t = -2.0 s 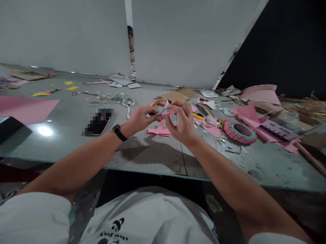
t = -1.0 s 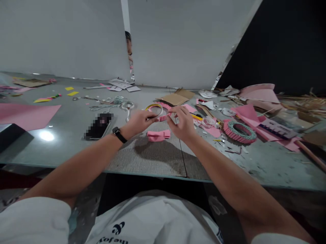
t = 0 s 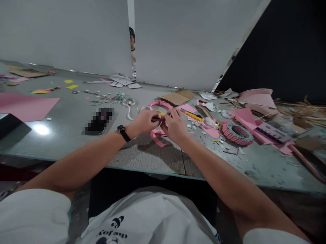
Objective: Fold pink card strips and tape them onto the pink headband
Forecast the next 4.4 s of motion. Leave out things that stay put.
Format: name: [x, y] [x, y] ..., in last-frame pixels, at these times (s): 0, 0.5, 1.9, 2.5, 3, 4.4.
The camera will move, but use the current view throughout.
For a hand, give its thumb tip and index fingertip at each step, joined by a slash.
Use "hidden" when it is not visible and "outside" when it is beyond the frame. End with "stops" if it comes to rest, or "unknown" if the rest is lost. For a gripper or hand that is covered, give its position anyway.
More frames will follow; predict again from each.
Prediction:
white tape roll with yellow core: [157, 117] [153, 113] [139, 111] stops
pink card strip: [157, 140] [157, 140] [155, 121] [158, 119] [160, 121] [158, 127]
left hand: [158, 121]/[154, 125] [153, 116]/[148, 119] [162, 120]/[158, 120] [164, 120]/[162, 119] [166, 121]/[163, 122] [161, 127]/[156, 129]
right hand: [163, 122]/[161, 123] [172, 116]/[170, 117] [172, 111]/[168, 110] [175, 111]/[163, 112] [175, 110]/[161, 114] [159, 121]/[161, 116]

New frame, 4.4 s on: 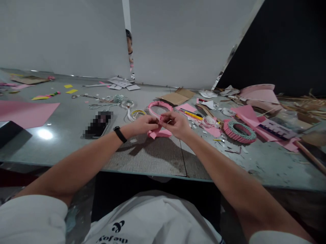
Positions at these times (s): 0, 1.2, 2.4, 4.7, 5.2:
white tape roll with yellow core: [139, 114] [145, 112] [156, 114] [155, 118] [144, 112]
pink card strip: [157, 128] [162, 124] stops
left hand: [160, 128]/[156, 131] [147, 116]/[144, 120] [158, 121]/[156, 124] [154, 124]/[155, 127] [146, 119]/[144, 121]
right hand: [158, 122]/[160, 117] [172, 118]/[171, 119] [161, 122]/[164, 119] [163, 123]/[162, 122] [181, 115]/[178, 116]

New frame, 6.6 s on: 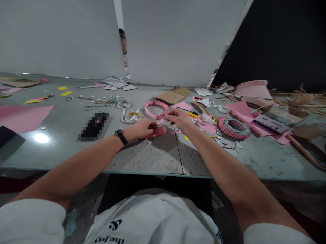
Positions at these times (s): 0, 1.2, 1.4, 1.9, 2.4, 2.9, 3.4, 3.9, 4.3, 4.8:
pink card strip: [157, 131] [155, 125] [152, 119] [156, 121] [156, 125] [154, 126] [152, 131] [157, 123] [154, 122] [149, 121]
left hand: [150, 132]/[154, 133] [155, 123]/[152, 125] [151, 116]/[149, 118] [155, 121]/[153, 120] [156, 123]/[154, 121] [159, 120]/[153, 125] [159, 126]/[153, 129] [160, 123]/[154, 127] [152, 119]/[152, 121] [137, 120]/[134, 120]
right hand: [163, 116]/[166, 117] [170, 108]/[173, 111] [175, 106]/[176, 107] [168, 115]/[164, 112] [166, 118]/[162, 114] [162, 120]/[158, 116] [156, 119]/[158, 123] [158, 120]/[161, 125] [160, 120]/[162, 120] [163, 119]/[166, 121]

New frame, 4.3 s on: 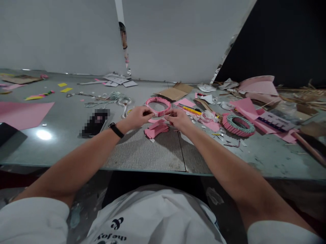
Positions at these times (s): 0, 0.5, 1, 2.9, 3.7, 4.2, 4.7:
white tape roll with yellow core: [132, 113] [137, 114] hidden [152, 112] [155, 116] [138, 110] [134, 109]
left hand: [154, 115]/[153, 119] [138, 117]/[135, 117] unknown
right hand: [162, 117]/[164, 117] [164, 116]/[168, 118] [162, 121]/[164, 124] [159, 120]/[158, 118] [163, 119]/[163, 121] [162, 123]/[164, 120] [166, 124]/[163, 116]

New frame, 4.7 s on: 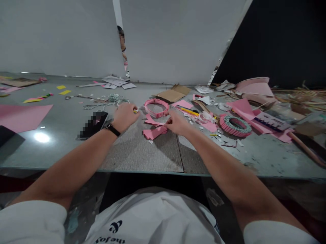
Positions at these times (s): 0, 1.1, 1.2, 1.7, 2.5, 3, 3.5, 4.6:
white tape roll with yellow core: [133, 110] [127, 114] [127, 114] [127, 114] [127, 114] [127, 114] [127, 114] [133, 106]
pink card strip: hidden [153, 123] [154, 122] [154, 122] [146, 127] [147, 128] [155, 120] [158, 124]
left hand: [139, 112]/[138, 113] [156, 114]/[154, 115] [156, 115]/[154, 115] [156, 113]/[155, 113] [156, 118]/[151, 119] [157, 124]/[154, 125] [155, 120]/[154, 121] [138, 113]/[134, 113]
right hand: [165, 125]/[162, 117] [173, 100]/[158, 111] [173, 100]/[156, 111] [170, 105]/[155, 111] [158, 115]/[157, 104] [154, 122]/[154, 114] [158, 118]/[158, 115] [165, 118]/[165, 122]

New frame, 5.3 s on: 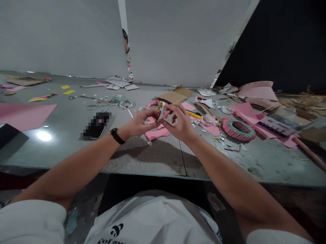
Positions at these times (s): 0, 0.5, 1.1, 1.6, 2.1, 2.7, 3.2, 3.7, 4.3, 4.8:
white tape roll with yellow core: [160, 111] [156, 110] [155, 110] [151, 111] [152, 114] [154, 115] [140, 109] [135, 114] hidden hidden
left hand: [161, 124]/[162, 118] [161, 123]/[162, 118] [161, 122]/[161, 120] [159, 115]/[151, 120] [158, 121]/[152, 125] [159, 122]/[149, 126] [146, 111]/[137, 116] [140, 118]/[134, 121] [148, 115]/[142, 120] [158, 130]/[156, 130]
right hand: [160, 119]/[161, 107] [162, 120]/[160, 113] [161, 119]/[167, 114] [166, 115]/[166, 108] [161, 121]/[160, 120] [160, 123]/[160, 125] [172, 119]/[173, 115] [165, 129]/[163, 119] [167, 129]/[163, 120] [165, 125]/[161, 117]

